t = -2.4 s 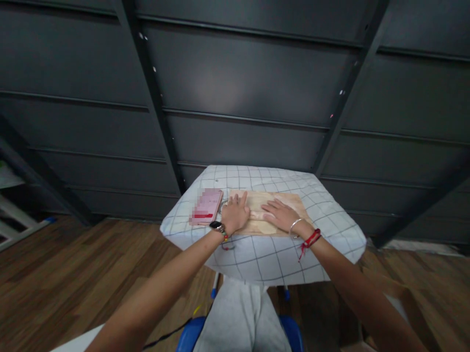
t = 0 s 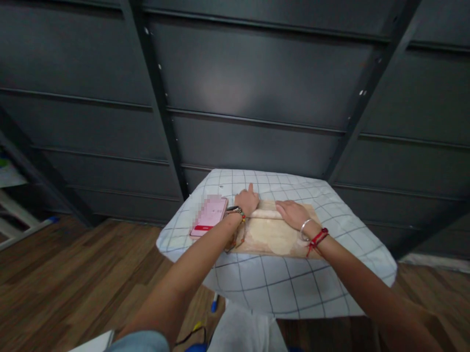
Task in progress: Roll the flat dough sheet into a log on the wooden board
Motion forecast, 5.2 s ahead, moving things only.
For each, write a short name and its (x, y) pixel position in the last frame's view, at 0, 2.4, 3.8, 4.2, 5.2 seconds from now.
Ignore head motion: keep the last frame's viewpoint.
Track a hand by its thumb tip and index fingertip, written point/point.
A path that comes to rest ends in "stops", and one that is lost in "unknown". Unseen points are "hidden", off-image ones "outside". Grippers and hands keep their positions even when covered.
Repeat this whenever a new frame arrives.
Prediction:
left hand: (256, 196)/(252, 187) (257, 202)/(253, 196) stops
right hand: (278, 209)/(276, 206) (278, 208)/(276, 210) (277, 227)/(267, 222) (277, 226)/(268, 221) (279, 209)/(274, 203)

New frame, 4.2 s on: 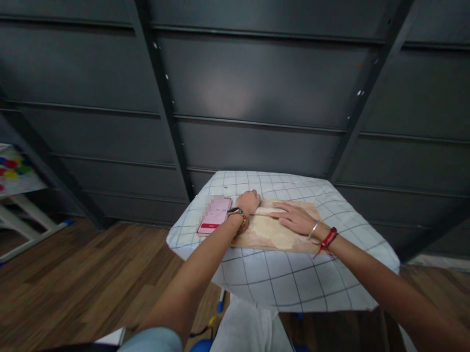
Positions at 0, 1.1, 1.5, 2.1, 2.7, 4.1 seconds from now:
wooden rolling pin: (271, 212) (271, 212) (272, 213) (271, 211) (270, 213) (279, 218)
right hand: (279, 223)/(270, 219) (280, 207)/(275, 202) (281, 206)/(278, 201) (279, 201)/(279, 193) (279, 206)/(275, 202) (297, 209)/(292, 201)

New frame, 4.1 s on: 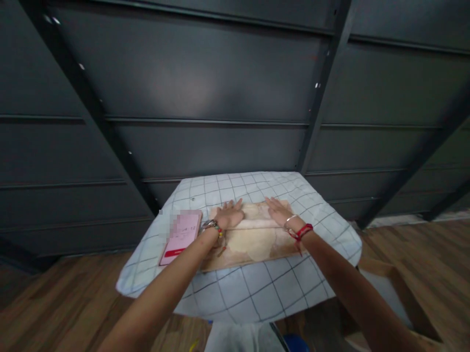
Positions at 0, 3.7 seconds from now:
left hand: (245, 216)/(245, 202) (256, 218)/(254, 201)

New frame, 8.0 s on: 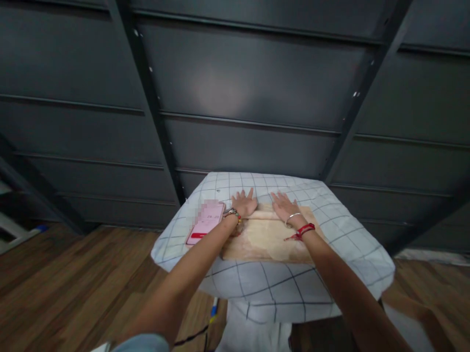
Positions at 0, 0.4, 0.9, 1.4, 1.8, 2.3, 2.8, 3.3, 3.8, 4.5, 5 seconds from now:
wooden rolling pin: (264, 215) (265, 215) (265, 224) (268, 220) (269, 219) (270, 222) (271, 224) (271, 220) (269, 215) (268, 228) (271, 221)
left hand: (255, 201)/(252, 191) (254, 200)/(251, 190) (257, 204)/(256, 193) (256, 204)/(255, 193) (257, 205)/(254, 194) (257, 206)/(256, 194) (258, 206)/(256, 194) (259, 204)/(256, 193) (258, 192)/(253, 181) (261, 218)/(261, 201) (262, 207)/(261, 194)
right hand: (274, 205)/(272, 195) (274, 204)/(272, 194) (275, 211)/(270, 198) (277, 204)/(274, 194) (278, 207)/(275, 198) (282, 210)/(277, 199) (283, 211)/(277, 200) (283, 211)/(277, 199) (281, 201)/(277, 188) (285, 223)/(278, 210) (281, 212)/(276, 201)

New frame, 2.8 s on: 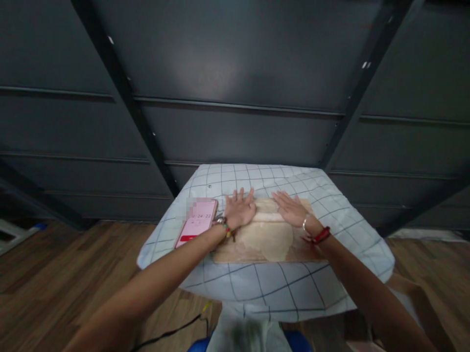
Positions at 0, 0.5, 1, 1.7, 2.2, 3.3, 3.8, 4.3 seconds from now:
wooden rolling pin: (266, 218) (266, 214) (263, 208) (262, 223) (266, 214) hidden (261, 213) (262, 211)
left hand: (251, 199)/(249, 186) (252, 198)/(250, 185) (251, 185)/(246, 172) (255, 214)/(254, 195) (255, 201)/(254, 187) unknown
right hand: (278, 204)/(272, 192) (278, 204)/(272, 191) (276, 192)/(272, 178) (280, 219)/(272, 204) (276, 205)/(271, 193) unknown

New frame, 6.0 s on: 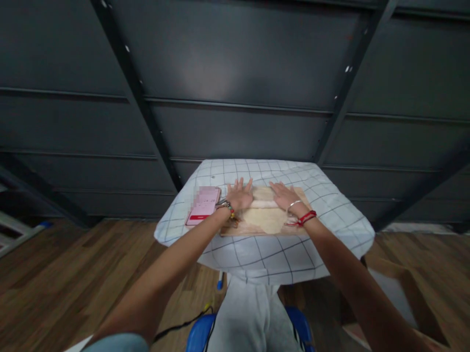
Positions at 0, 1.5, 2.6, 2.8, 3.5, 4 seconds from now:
wooden rolling pin: (263, 204) (259, 204) (260, 213) (261, 218) (263, 199) (261, 200)
left hand: (252, 194)/(253, 179) (244, 190)/(240, 174) (245, 205)/(244, 183) (241, 213)/(242, 190) (248, 191)/(252, 174) (242, 191)/(242, 170)
right hand: (277, 196)/(271, 184) (271, 185)/(268, 175) (272, 210)/(267, 197) (274, 222)/(270, 209) (276, 186)/(275, 189) (273, 190)/(273, 181)

